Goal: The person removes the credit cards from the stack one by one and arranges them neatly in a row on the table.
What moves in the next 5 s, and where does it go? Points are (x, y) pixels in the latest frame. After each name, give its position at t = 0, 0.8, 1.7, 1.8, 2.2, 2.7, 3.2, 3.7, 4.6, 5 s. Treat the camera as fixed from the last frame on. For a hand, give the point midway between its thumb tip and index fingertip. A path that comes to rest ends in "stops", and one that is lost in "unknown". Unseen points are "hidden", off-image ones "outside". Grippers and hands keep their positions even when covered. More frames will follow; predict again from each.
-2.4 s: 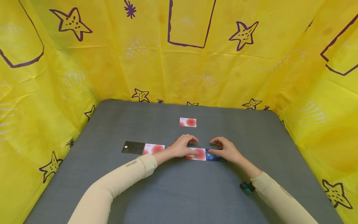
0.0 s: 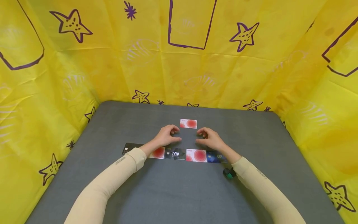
left hand: (178, 136) (179, 130) (179, 126) stops
right hand: (195, 138) (195, 132) (194, 127) stops

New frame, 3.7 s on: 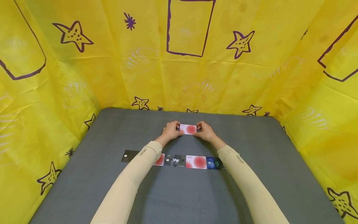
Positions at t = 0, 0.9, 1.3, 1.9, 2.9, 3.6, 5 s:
white card with red circles: (188, 129) (188, 129) (188, 131) (189, 133) (190, 140) (190, 145) (191, 156)
left hand: (180, 129) (180, 130) (179, 131) (180, 133) (181, 140) (180, 146) (181, 157)
right hand: (194, 130) (193, 131) (193, 133) (195, 135) (196, 142) (196, 148) (198, 158)

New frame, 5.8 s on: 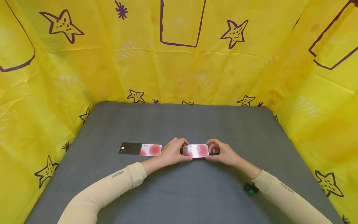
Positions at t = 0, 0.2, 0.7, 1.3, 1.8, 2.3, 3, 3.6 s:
white card with red circles: (198, 151) (202, 151) (213, 151) (226, 151) (231, 151) stops
left hand: (188, 154) (192, 154) (204, 154) (217, 153) (223, 154) stops
right hand: (205, 153) (208, 153) (220, 153) (233, 153) (238, 153) (241, 153) stops

